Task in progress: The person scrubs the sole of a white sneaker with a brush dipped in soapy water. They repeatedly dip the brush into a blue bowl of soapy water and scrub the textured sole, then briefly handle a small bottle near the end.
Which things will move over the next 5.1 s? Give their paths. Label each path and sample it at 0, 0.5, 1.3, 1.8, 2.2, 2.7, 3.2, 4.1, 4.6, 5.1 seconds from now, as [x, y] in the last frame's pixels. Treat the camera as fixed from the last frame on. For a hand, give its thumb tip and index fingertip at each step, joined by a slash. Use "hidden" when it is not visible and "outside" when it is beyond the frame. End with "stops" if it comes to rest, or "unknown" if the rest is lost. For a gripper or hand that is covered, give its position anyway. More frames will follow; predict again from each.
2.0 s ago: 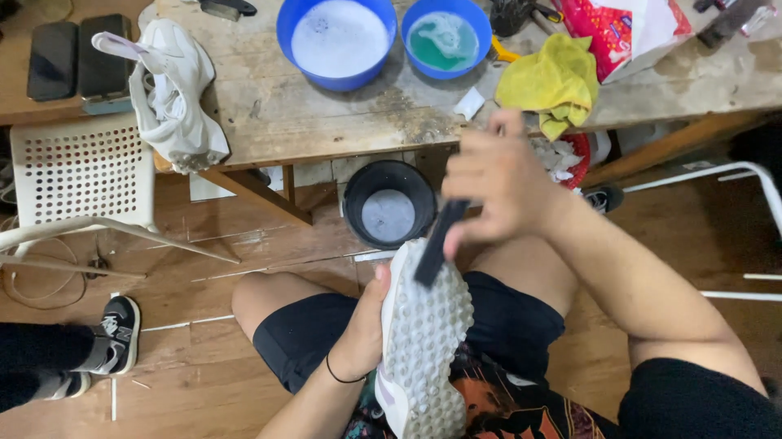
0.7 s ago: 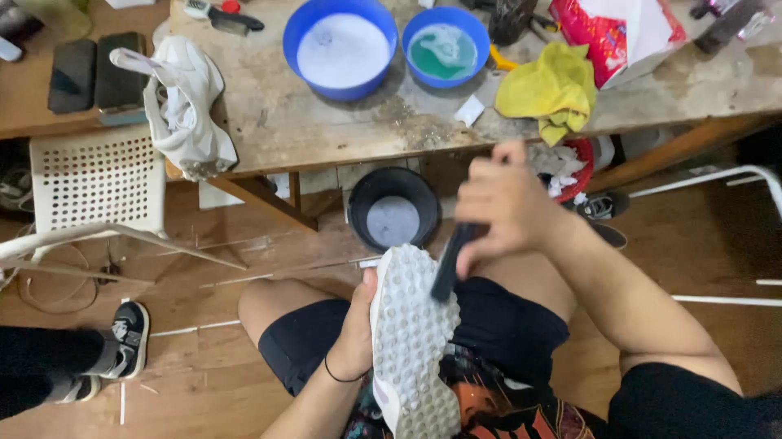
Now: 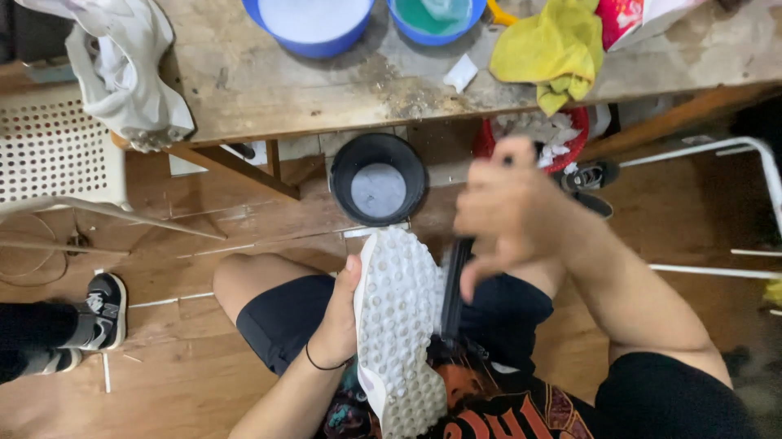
white sneaker with studded sole: [398, 334] [400, 333] [401, 315] [403, 298] [382, 279] [365, 273] [361, 277] [348, 277] [337, 276] [337, 282]
black long-handled scrub brush: [463, 250] [481, 210] [472, 241] [476, 236] [479, 251] [496, 228] [491, 256] [504, 289] [517, 272] [536, 240]
left hand: [353, 258]/[410, 248] [356, 256]/[411, 239] [362, 270]/[416, 225] [409, 331]/[417, 241] [419, 327]/[422, 247] [424, 329]/[426, 248] [415, 344]/[421, 260] [418, 371]/[439, 283] [417, 380]/[437, 288] [418, 372]/[433, 274]
right hand: [463, 301]/[478, 234] [469, 279]/[501, 213] [466, 286]/[491, 215] [470, 299]/[485, 230] [469, 301]/[487, 240] [482, 289]/[496, 232] [490, 312]/[525, 229] [491, 340]/[545, 254] [503, 334]/[569, 238] [508, 325]/[573, 230]

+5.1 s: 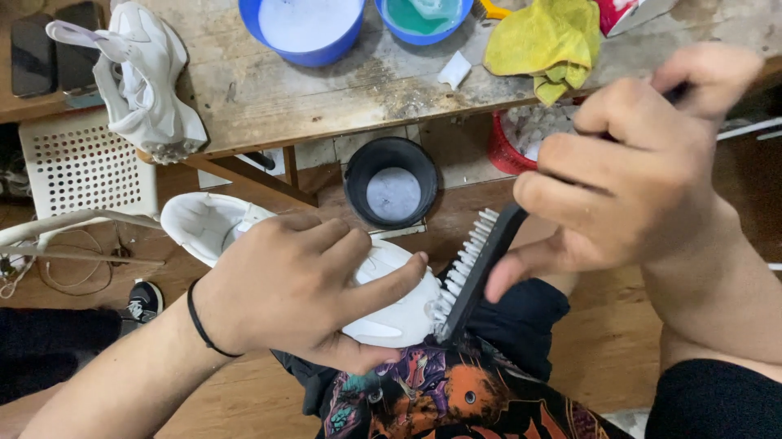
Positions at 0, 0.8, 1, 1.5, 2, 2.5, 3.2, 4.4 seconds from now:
white sneaker with studded sole: [320, 268] [374, 253] [365, 253] [361, 248] [373, 246] [391, 251] [405, 250] [354, 187]
black long-handled scrub brush: [510, 222] [422, 203] [416, 204] [410, 212] [423, 215] [438, 221] [440, 227] outside
left hand: [399, 354]/[415, 260] [334, 239]/[389, 192] [315, 215]/[375, 177] [322, 195]/[382, 172] [330, 194]/[390, 176] [349, 189]/[406, 179] [365, 181]/[421, 176] [332, 97]/[396, 113]
right hand: [480, 306]/[550, 212] [396, 242]/[450, 171] [397, 229]/[442, 168] [398, 233]/[431, 179] [407, 241]/[443, 190] [420, 249]/[455, 203] [429, 242]/[457, 205] outside

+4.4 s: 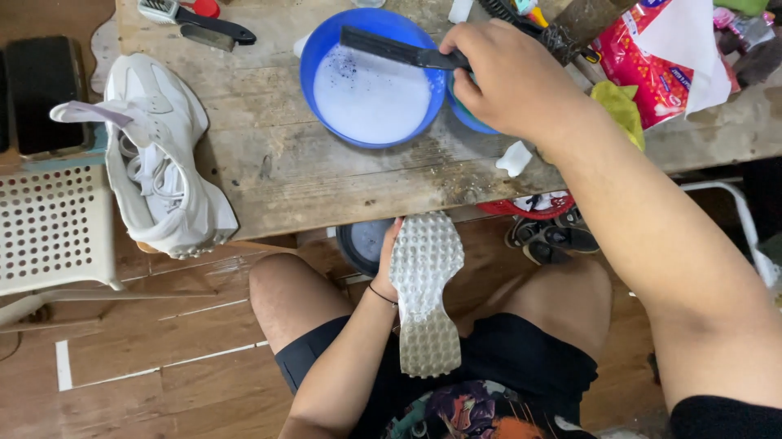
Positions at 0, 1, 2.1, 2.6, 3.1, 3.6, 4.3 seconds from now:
white sneaker with studded sole: [425, 290] [422, 297] [427, 298] [423, 297] [425, 311] [474, 375] outside
black long-handled scrub brush: [422, 56] [447, 58] [509, 95] [531, 83] [559, 116] [508, 349] outside
left hand: [408, 195]/[460, 204] [407, 202]/[463, 217] [416, 207]/[471, 232] [412, 211]/[467, 237] [412, 229]/[465, 254] [436, 288]/[491, 305] [424, 339]/[469, 335]
right hand: [460, 70]/[447, 49] [482, 77]/[480, 62] [537, 98]/[527, 94] [558, 89]/[545, 81] [559, 124]/[561, 96] [505, 377]/[508, 332] outside

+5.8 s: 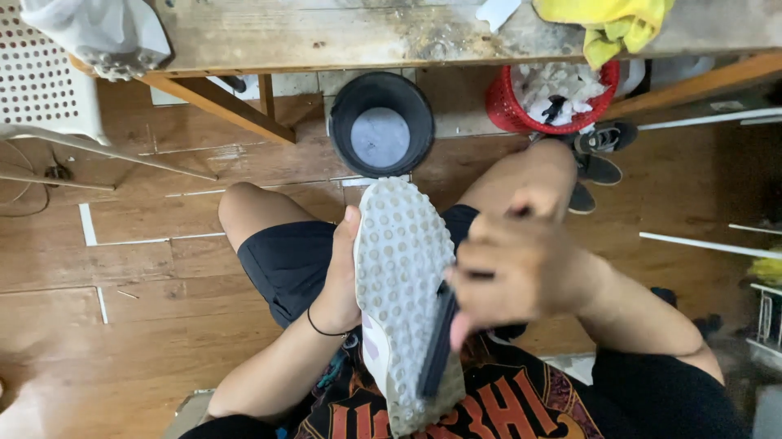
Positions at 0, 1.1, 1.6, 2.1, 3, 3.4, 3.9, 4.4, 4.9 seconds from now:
white sneaker with studded sole: [403, 305] [420, 301] [422, 297] [422, 302] [408, 304] [404, 303] [417, 302] [420, 304] [422, 295]
black long-handled scrub brush: [447, 305] [489, 243] [474, 266] [454, 271] [465, 321] [464, 282] [450, 314] [456, 321] [461, 304]
left hand: [348, 208]/[412, 199] [378, 191]/[441, 202] [389, 182]/[454, 200] [381, 203]/[454, 202] [337, 251]/[421, 242] [373, 354]/[419, 296] [405, 339]/[411, 237] [412, 335]/[423, 233] [404, 339]/[434, 273]
right hand: [444, 350]/[459, 277] [479, 278]/[491, 215] [463, 303]/[478, 237] [442, 306]/[474, 248] [458, 365]/[476, 297] [462, 324]/[477, 252] [452, 356]/[472, 309] [461, 369]/[463, 302] [460, 338]/[486, 286]

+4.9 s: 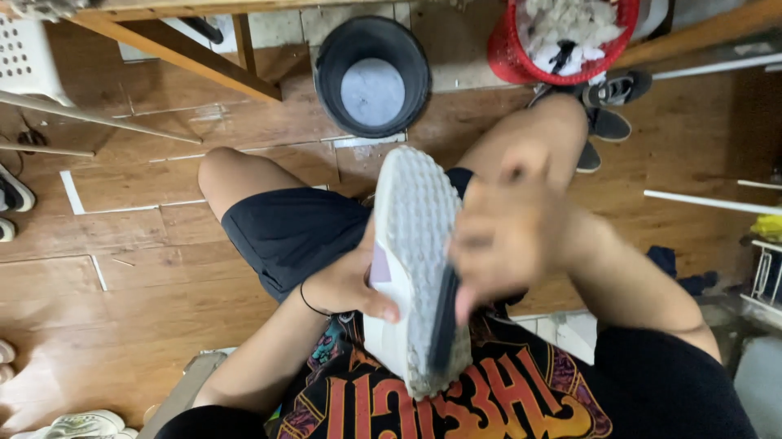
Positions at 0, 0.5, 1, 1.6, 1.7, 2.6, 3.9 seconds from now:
white sneaker with studded sole: [413, 271] [380, 200] [376, 192] [379, 206] [388, 208] [398, 210] [442, 245]
black long-handled scrub brush: [450, 283] [452, 181] [444, 191] [423, 226] [441, 168] [444, 186] [499, 303]
left hand: [393, 317]/[426, 247] [354, 217]/[356, 152] [350, 236]/[358, 175] [365, 229]/[372, 178] [372, 236]/[376, 181] [392, 236]/[399, 172] [416, 253]/[444, 234]
right hand: [448, 319]/[477, 263] [433, 202]/[472, 170] [417, 207]/[452, 177] [417, 266]/[427, 211] [429, 203]/[448, 153] [447, 222]/[449, 166] [495, 358]/[494, 292]

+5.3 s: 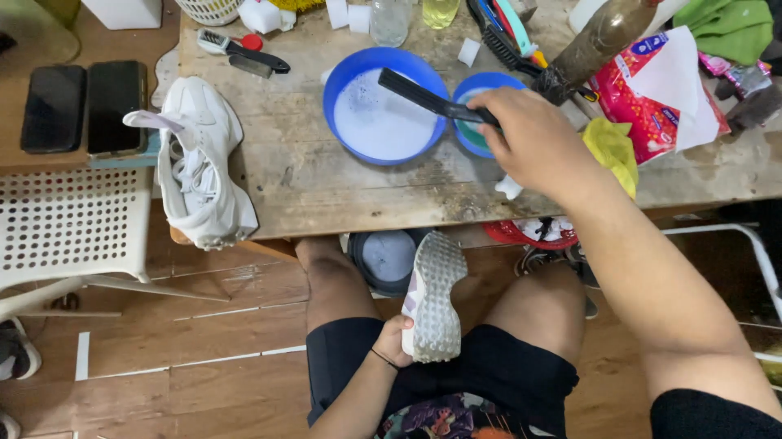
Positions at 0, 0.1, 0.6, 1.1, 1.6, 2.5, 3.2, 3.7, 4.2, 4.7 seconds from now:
white sneaker with studded sole: [434, 296] [427, 292] [403, 281] [415, 283] [418, 282] [417, 280] [409, 281] [410, 297] [427, 323] [428, 323]
black long-handled scrub brush: [447, 109] [432, 97] [417, 92] [437, 92] [460, 112] [514, 130] [527, 136] [449, 298] [458, 301] [459, 314]
left hand: [415, 323]/[436, 300] [409, 316]/[430, 296] [388, 301]/[407, 282] [398, 301]/[417, 282] [400, 300]/[421, 282] [393, 289]/[418, 284] [388, 288]/[411, 287] [389, 296]/[411, 301] [418, 307]/[436, 325] [421, 301]/[438, 315]
right hand: [480, 126]/[471, 108] [465, 110]/[451, 93] [437, 98]/[431, 88] [468, 98]/[462, 91] [489, 120]/[480, 110] [535, 142]/[537, 136] [539, 152]/[542, 140] [437, 304]/[454, 290] [449, 328]/[452, 296] [447, 346]/[454, 315]

